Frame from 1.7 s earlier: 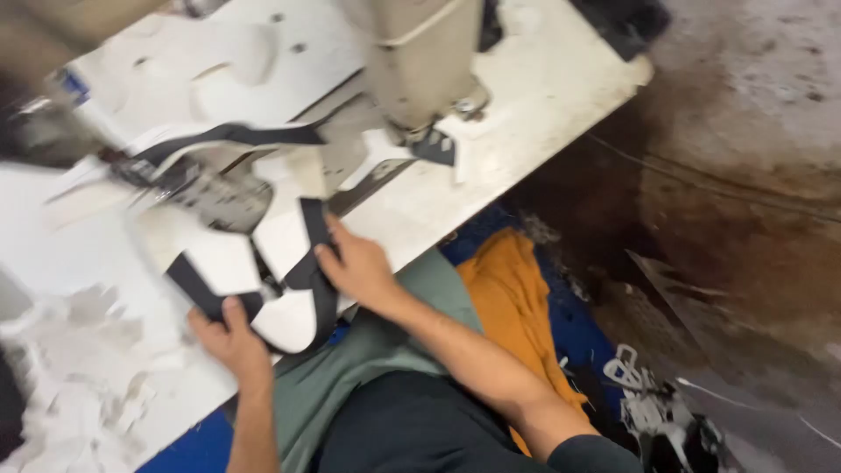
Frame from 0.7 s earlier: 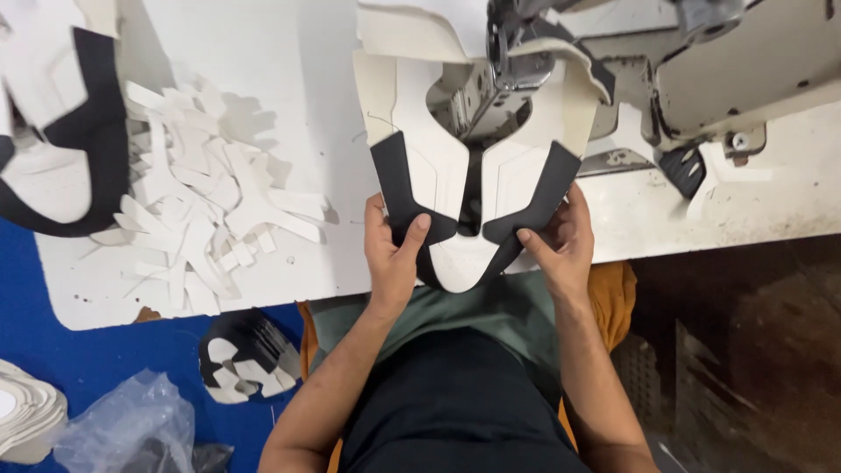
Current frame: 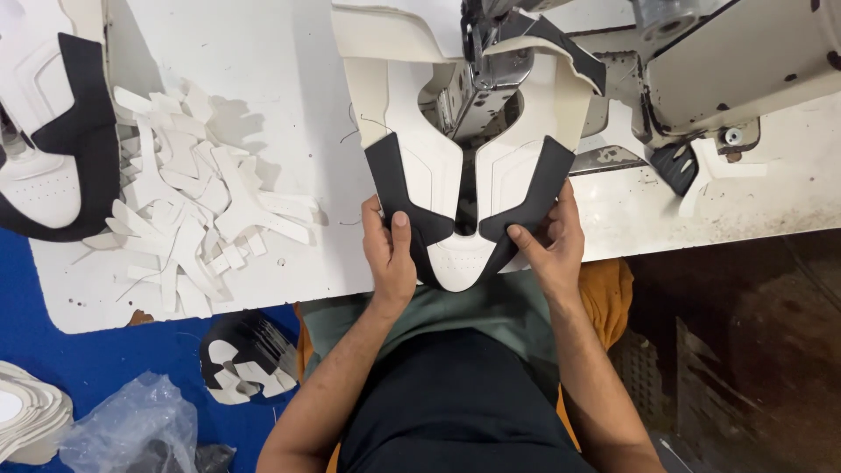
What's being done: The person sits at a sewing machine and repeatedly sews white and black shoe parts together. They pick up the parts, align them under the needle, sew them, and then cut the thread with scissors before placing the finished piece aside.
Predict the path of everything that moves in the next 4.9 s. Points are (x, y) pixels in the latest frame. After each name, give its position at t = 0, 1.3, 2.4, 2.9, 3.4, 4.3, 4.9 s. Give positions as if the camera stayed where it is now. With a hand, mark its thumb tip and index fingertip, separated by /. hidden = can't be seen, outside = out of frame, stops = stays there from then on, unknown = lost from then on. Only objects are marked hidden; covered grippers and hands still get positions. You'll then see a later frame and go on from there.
black and white shoe upper: (467, 177) (469, 183) (465, 170) (467, 179) (472, 183) (478, 210) (477, 222)
white Y-shaped shoe panel: hidden hidden hidden hidden (159, 223) (422, 213) (451, 198)
left hand: (400, 215)/(396, 192) (406, 222)/(401, 202) (219, 272)/(192, 257) outside (199, 235)/(179, 226) (389, 236)/(382, 227) (418, 231)/(395, 204)
right hand: (509, 225)/(557, 169) (515, 223)/(556, 170) (499, 216)/(510, 180) (489, 221)/(494, 186) (488, 212)/(488, 193) (494, 233)/(483, 217) (505, 232)/(491, 229)

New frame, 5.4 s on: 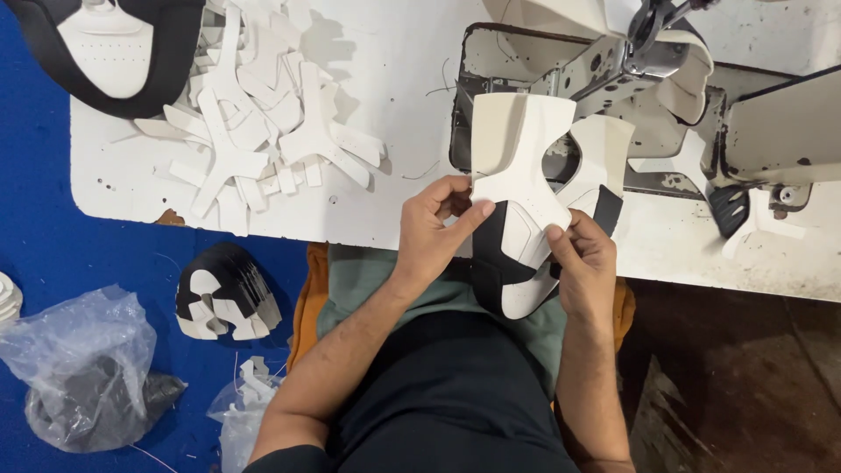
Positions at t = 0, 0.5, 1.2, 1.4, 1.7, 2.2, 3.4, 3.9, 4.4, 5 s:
black and white shoe upper: (539, 204) (536, 203) (536, 206) (528, 205) (524, 209) (531, 207) (548, 207) (587, 192) (589, 169) (588, 149)
white Y-shaped shoe panel: (522, 177) (515, 178) (514, 179) (507, 178) (502, 183) (508, 180) (520, 195) (583, 146) (592, 115) (600, 78)
left hand: (489, 206)/(485, 191) (485, 206)/(479, 192) (480, 205)/(475, 192) (475, 203)/(469, 192) (473, 205)/(467, 193) (475, 206)/(469, 196) (529, 156)/(518, 155) (600, 78)/(600, 69) (598, 72)/(593, 53) (591, 50)/(586, 37)
right hand: (552, 227)/(546, 215) (549, 226)/(544, 217) (546, 224)/(538, 216) (597, 218)/(544, 212) (541, 231)/(530, 216) (535, 229)/(534, 216) (542, 251)/(541, 239) (608, 211)/(601, 198) (615, 183)/(608, 178) (620, 138)/(614, 131)

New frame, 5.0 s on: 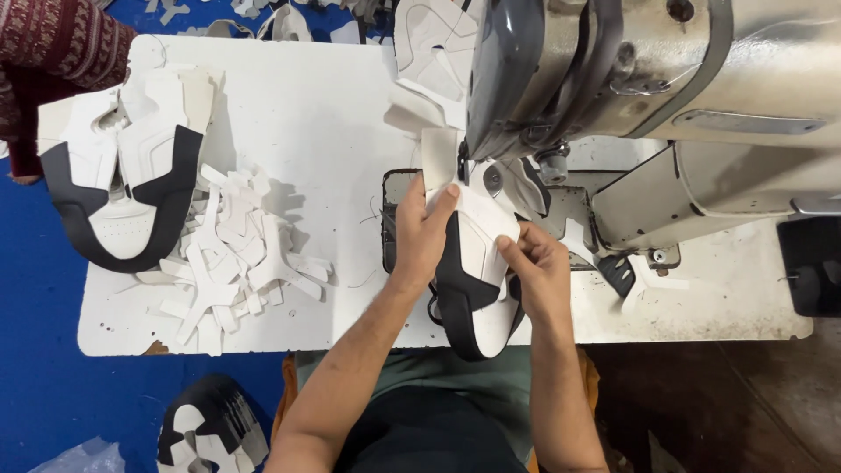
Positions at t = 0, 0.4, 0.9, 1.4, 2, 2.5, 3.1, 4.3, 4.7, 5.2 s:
black and white shoe upper: (478, 247) (461, 234) (461, 233) (449, 215) (483, 210) (481, 216) (483, 209) (494, 201) stops
black and white shoe upper: (453, 129) (453, 129) (453, 129) (453, 129) (453, 129) (453, 129) (453, 129) (252, 183) (259, 208) (244, 214)
white Y-shaped shoe panel: (472, 200) (471, 185) (472, 189) (472, 176) (438, 143) (423, 168) (426, 173) (431, 202) stops
black-handled scissors: (435, 302) (435, 302) (435, 302) (435, 302) (435, 302) (435, 302) (435, 302) (409, 307) (356, 309) (360, 300)
left hand: (454, 185)/(455, 177) (463, 162)/(464, 149) (470, 216)/(450, 186) (458, 179)/(444, 153) (450, 191)/(431, 177) (450, 216)/(437, 196) (456, 222)/(442, 192) (314, 207)/(272, 183) (322, 224)/(279, 204) (301, 230)/(271, 216)
right hand: (501, 237)/(498, 232) (484, 231)/(478, 234) (480, 225)/(469, 235) (468, 195)/(455, 218) (590, 192)/(583, 186) (735, 238)/(806, 206) (731, 229)/(798, 200) (431, 318)/(444, 306) (373, 299)/(393, 273) (369, 299)/(387, 290)

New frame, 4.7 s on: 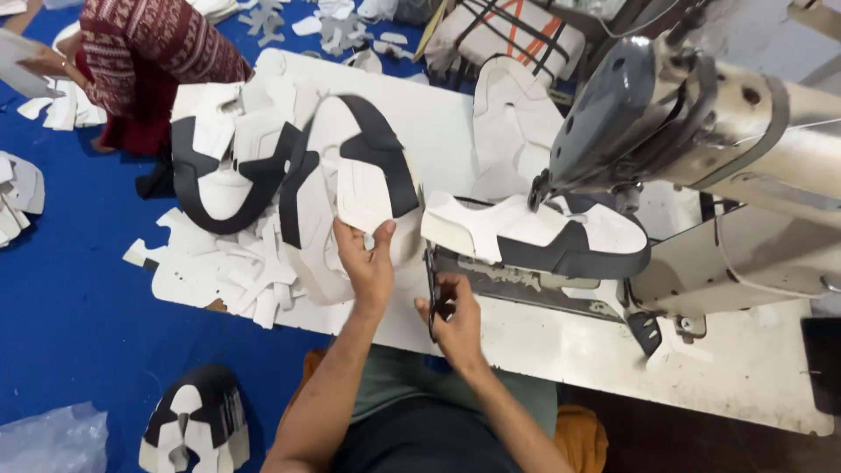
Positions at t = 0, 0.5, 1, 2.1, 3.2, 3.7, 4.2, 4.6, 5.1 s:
black and white shoe upper: (539, 236) (539, 236) (539, 236) (548, 229) (531, 217) (536, 208) (572, 214) stops
black and white shoe upper: (350, 194) (340, 196) (404, 96) (520, 110) stops
white Y-shaped shoe panel: (484, 226) (484, 226) (484, 226) (514, 240) (524, 218) (518, 208) (523, 190) (521, 177) (522, 173)
black-handled scissors: (432, 286) (431, 283) (499, 297) (491, 286) stops
left hand: (389, 222)/(356, 199) (373, 224)/(348, 207) (451, 157)/(428, 133) (517, 252)/(509, 215) (528, 234)/(514, 196) (521, 211)/(518, 178) (522, 172)/(529, 161) (540, 214)/(534, 212) (523, 209)/(519, 210)
right hand: (417, 301)/(438, 281) (415, 300)/(430, 296) (499, 314)/(506, 287) (550, 255)/(563, 226) (559, 215)/(556, 195) (556, 213)/(555, 199) (559, 228)/(575, 205) stops

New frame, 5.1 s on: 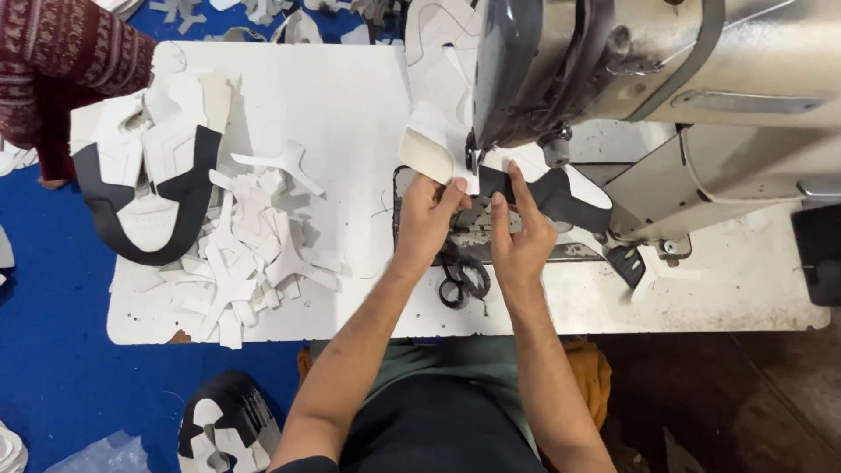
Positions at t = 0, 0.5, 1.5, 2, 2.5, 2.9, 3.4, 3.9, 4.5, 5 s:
black and white shoe upper: (503, 173) (494, 165) (487, 161) stops
black and white shoe upper: (149, 166) (149, 166) (144, 166) (237, 226) (436, 264) (452, 272) (453, 268) (452, 271) (434, 271) (427, 272)
white Y-shaped shoe panel: (453, 139) (443, 123) stops
white Y-shaped shoe panel: (289, 162) (289, 162) (289, 162) (289, 162) (289, 162) (297, 166) (345, 232) (416, 253) stops
left hand: (463, 177)/(461, 178) (455, 162)/(453, 167) (154, 176)/(84, 193) (238, 228)/(213, 217) (442, 314)/(441, 285) (323, 162)/(304, 132) (334, 252)/(326, 239) (403, 275)/(397, 272) (418, 290)/(406, 276) (412, 284)/(411, 280)
right hand: (496, 193)/(514, 161) (750, 202)/(797, 163) (518, 308)/(511, 300) (465, 309)/(454, 303) (485, 300)/(502, 265) (468, 286)/(475, 267) (467, 290)/(467, 273) (470, 293)/(457, 280) (468, 292)/(462, 284) (467, 293)/(466, 284)

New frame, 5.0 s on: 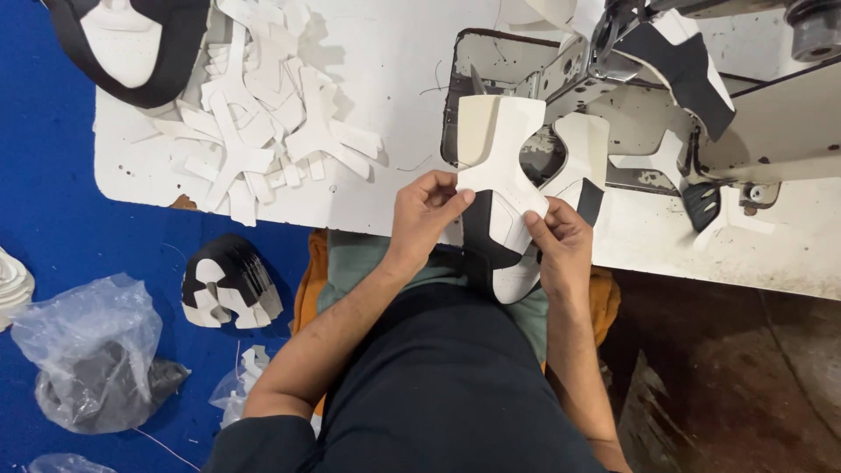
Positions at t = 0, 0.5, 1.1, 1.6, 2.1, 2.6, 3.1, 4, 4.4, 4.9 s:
black and white shoe upper: (526, 197) (527, 199) (524, 198) (520, 199) (521, 199) (527, 203) (528, 207) (561, 195) (570, 184) (582, 167)
white Y-shaped shoe panel: (502, 171) (501, 173) (503, 172) (517, 168) (517, 167) (530, 184) (533, 187) (643, 155) (717, 120) (734, 133)
left hand: (469, 194)/(466, 188) (473, 197)/(465, 194) (469, 196)/(456, 198) (468, 197)/(454, 197) (468, 198)/(455, 198) (497, 171)/(492, 150) (490, 160)/(486, 156) (559, 109)/(554, 103) (584, 70)/(586, 62) (574, 96)/(561, 65)
right hand: (528, 213)/(528, 202) (529, 215)/(528, 201) (527, 214)/(528, 202) (526, 217)/(522, 204) (527, 217)/(525, 207) (529, 232)/(529, 218) (526, 234)/(527, 225) (565, 219)/(565, 216) (592, 199)/(588, 192) (598, 181)/(596, 188)

